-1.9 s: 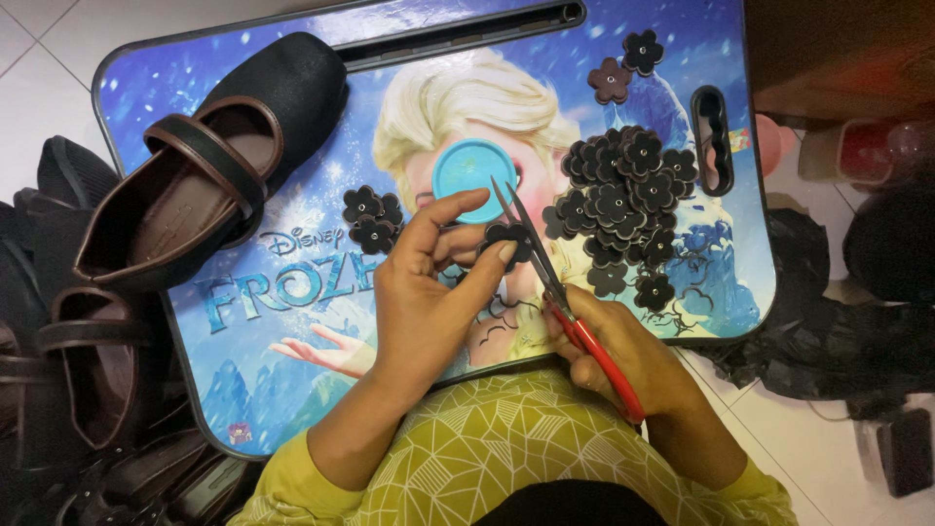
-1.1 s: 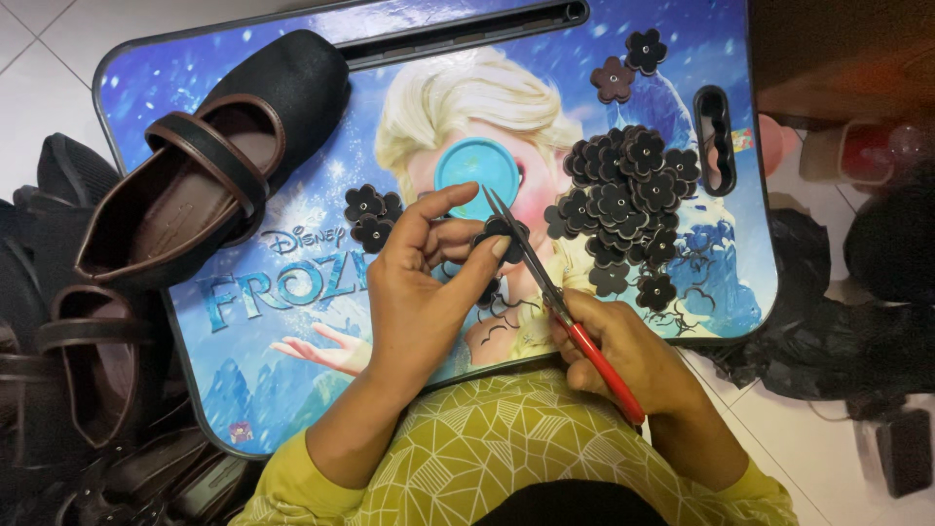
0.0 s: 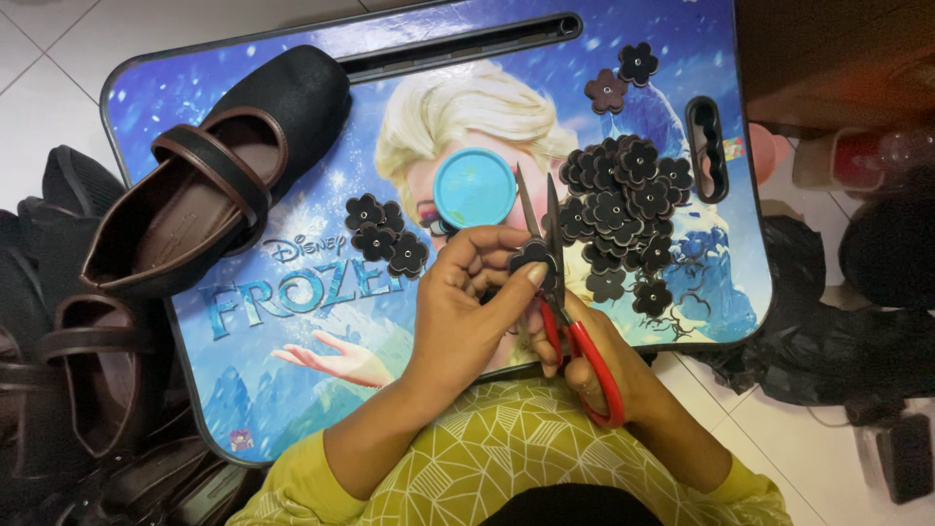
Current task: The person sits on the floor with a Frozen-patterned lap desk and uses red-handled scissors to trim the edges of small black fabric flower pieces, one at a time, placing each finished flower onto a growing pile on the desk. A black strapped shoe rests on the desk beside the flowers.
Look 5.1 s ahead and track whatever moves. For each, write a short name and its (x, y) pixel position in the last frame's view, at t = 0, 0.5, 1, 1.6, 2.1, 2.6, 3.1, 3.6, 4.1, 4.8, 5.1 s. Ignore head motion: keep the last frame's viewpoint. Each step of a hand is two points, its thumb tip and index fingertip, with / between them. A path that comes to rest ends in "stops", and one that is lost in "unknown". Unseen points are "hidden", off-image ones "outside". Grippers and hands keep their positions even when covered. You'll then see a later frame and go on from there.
black fabric flower: (533, 264) (531, 264) (519, 267) (507, 264) (494, 262) (497, 258) (506, 262) (507, 261) (506, 258) (502, 253) (499, 250)
left hand: (536, 275)/(526, 241) (530, 274)/(522, 241) (519, 273)/(515, 240) (504, 271)/(497, 233) (489, 263)/(468, 211) (502, 263)/(465, 199) (516, 271)/(476, 202) (518, 270)/(482, 204) (517, 269)/(482, 205) (504, 265)/(466, 195) (500, 259)/(460, 190)
right hand: (592, 375)/(527, 322) (591, 377)/(538, 328) (584, 370)/(550, 341) (588, 379)/(560, 349) (588, 387)/(565, 358) (585, 378)/(531, 339) (579, 386)/(537, 333) (578, 386)/(539, 330) (571, 385)/(544, 329) (581, 385)/(544, 338) (577, 387)/(547, 342)

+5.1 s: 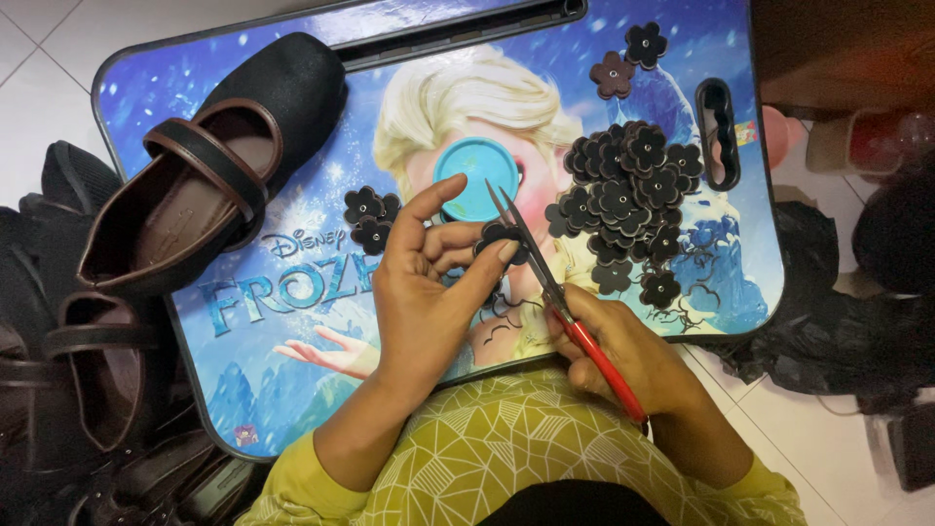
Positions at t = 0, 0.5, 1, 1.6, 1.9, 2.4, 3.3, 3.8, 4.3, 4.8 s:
black fabric flower: (503, 243) (496, 239) (506, 241) (517, 258) (516, 258) (514, 252) (520, 266) (526, 262) (525, 259) (517, 258)
left hand: (503, 252)/(461, 181) (496, 248)/(447, 177) (506, 252)/(466, 182) (519, 262)/(491, 202) (522, 262)/(492, 199) (515, 258)/(485, 195) (522, 271)/(498, 208) (527, 266)/(497, 211) (527, 263)/(494, 204) (516, 264)/(489, 200)
right hand: (582, 382)/(552, 334) (576, 383)/(562, 342) (581, 374)/(543, 331) (587, 374)/(527, 314) (587, 375)/(533, 319) (599, 359)/(538, 310) (587, 375)/(537, 330) (584, 373)/(533, 321) (578, 365)/(542, 322) (587, 370)/(555, 332)

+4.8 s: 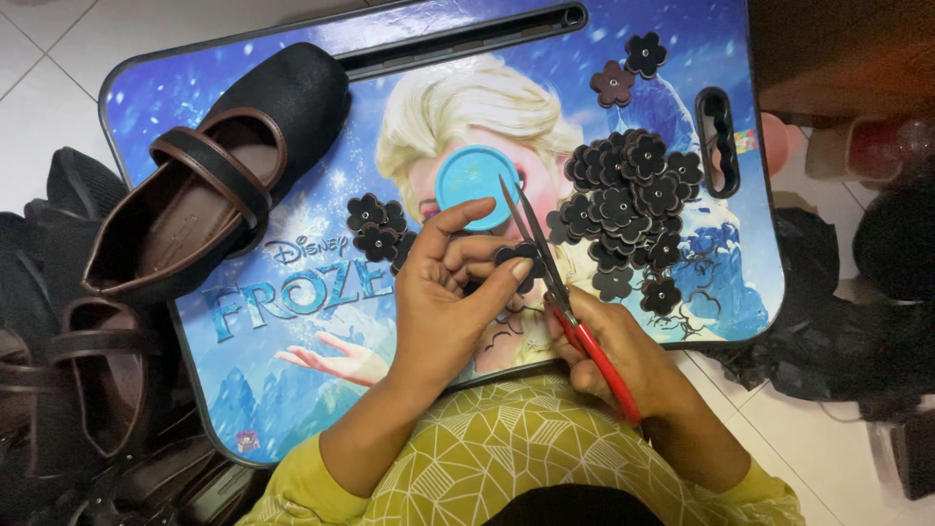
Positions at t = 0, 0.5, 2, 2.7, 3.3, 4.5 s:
red-handled scissors: (560, 300) (556, 301) (651, 284) (659, 274) (649, 267) (603, 283)
black fabric flower: (519, 264) (508, 261) hidden hidden (383, 248) (387, 262)
black fabric flower: hidden hidden hidden (479, 295) (479, 295) (500, 243)
left hand: (517, 271)/(490, 207) (509, 266)/(480, 206) (517, 265)/(506, 229) (482, 300)/(466, 243) (388, 253)/(340, 205) (501, 266)/(483, 224)
right hand: (588, 377)/(556, 339) (589, 383)/(557, 341) (677, 349)/(622, 318) (662, 340)/(634, 305) (657, 338)/(627, 299) (623, 375)/(579, 316)

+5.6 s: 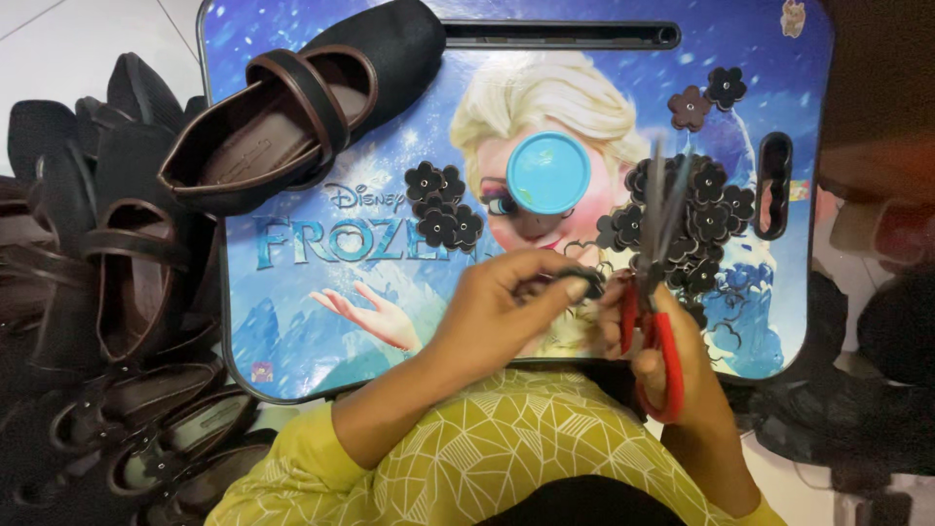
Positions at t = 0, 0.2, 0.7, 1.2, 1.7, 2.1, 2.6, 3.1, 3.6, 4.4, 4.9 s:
red-handled scissors: (647, 285) (610, 295) (595, 302) (591, 299) (592, 292) (589, 290) (592, 290) (591, 292) (588, 304) (582, 313) (588, 307)
black fabric flower: (581, 282) (553, 249) (561, 246) (561, 244) (567, 245) (568, 246) (568, 248) (562, 247) (551, 245) (540, 241) (547, 245)
left hand: (582, 290)/(591, 272) (552, 259)/(550, 211) (559, 256)/(554, 220) (559, 253)/(548, 222) (557, 252)/(538, 238) (560, 252)/(539, 238) (562, 257)/(544, 238) (559, 255)/(542, 231) (544, 255)/(537, 226) (532, 250)/(528, 213) (535, 253)/(529, 220)
right hand: (652, 366)/(607, 296) (625, 381)/(571, 312) (609, 392)/(558, 309) (606, 391)/(558, 317) (610, 380)/(554, 314) (597, 376)/(561, 321) (600, 374)/(560, 320) (607, 379)/(567, 331) (609, 389)/(572, 345) (609, 394)/(585, 361) (617, 395)/(569, 347)

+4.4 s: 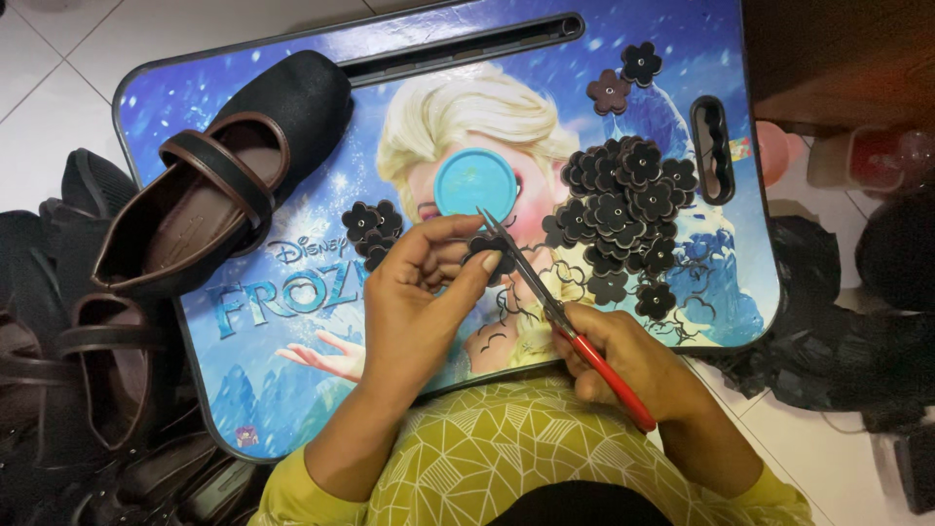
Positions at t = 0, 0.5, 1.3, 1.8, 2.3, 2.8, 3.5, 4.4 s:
black fabric flower: (492, 254) (500, 256) (500, 259) (498, 259) (500, 258) (525, 272) (526, 272) (514, 270)
left hand: (488, 263)/(478, 227) (492, 266)/(480, 234) (499, 268)/(486, 237) (496, 268)/(488, 239) (498, 265)/(488, 230) (527, 276)/(514, 249) (528, 277)/(518, 254) (515, 273)/(511, 246)
right hand: (589, 393)/(573, 358) (590, 395)/(551, 348) (581, 396)/(555, 346) (581, 399)/(559, 349) (587, 388)/(561, 355) (593, 378)/(526, 329) (586, 378)/(532, 330) (586, 372)/(553, 347)

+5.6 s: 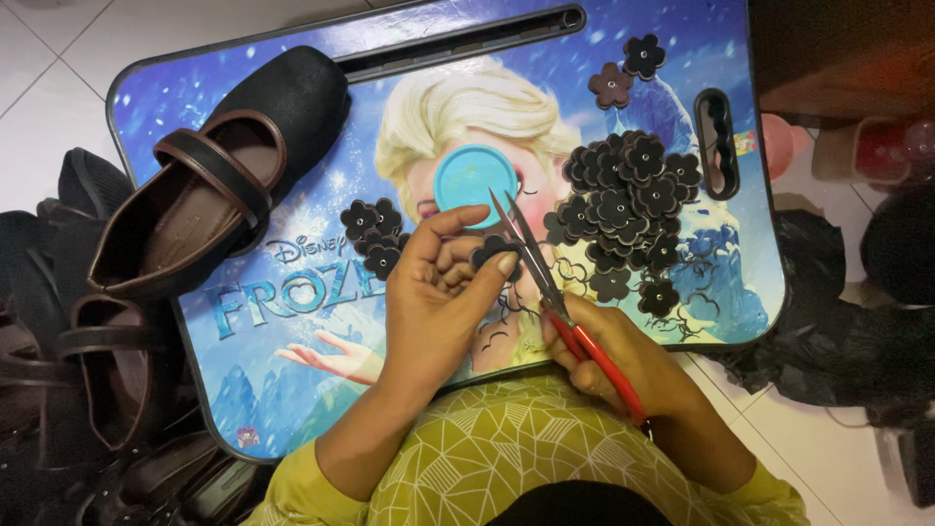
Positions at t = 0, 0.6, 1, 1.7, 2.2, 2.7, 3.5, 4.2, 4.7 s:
black fabric flower: (498, 259) (513, 268) (512, 269) (501, 263) (492, 256) (488, 252) (525, 272) stops
left hand: (507, 262)/(486, 212) (524, 278)/(504, 224) (525, 279)/(504, 226) (507, 275)/(484, 217) (498, 271)/(474, 218) (490, 266)/(469, 221) (529, 278)/(518, 251) stops
right hand: (585, 377)/(549, 344) (587, 382)/(549, 338) (593, 382)/(553, 340) (591, 386)/(562, 352) (590, 395)/(574, 357) (582, 391)/(568, 355) (592, 381)/(533, 337) (586, 384)/(539, 333) (581, 380)/(546, 339)

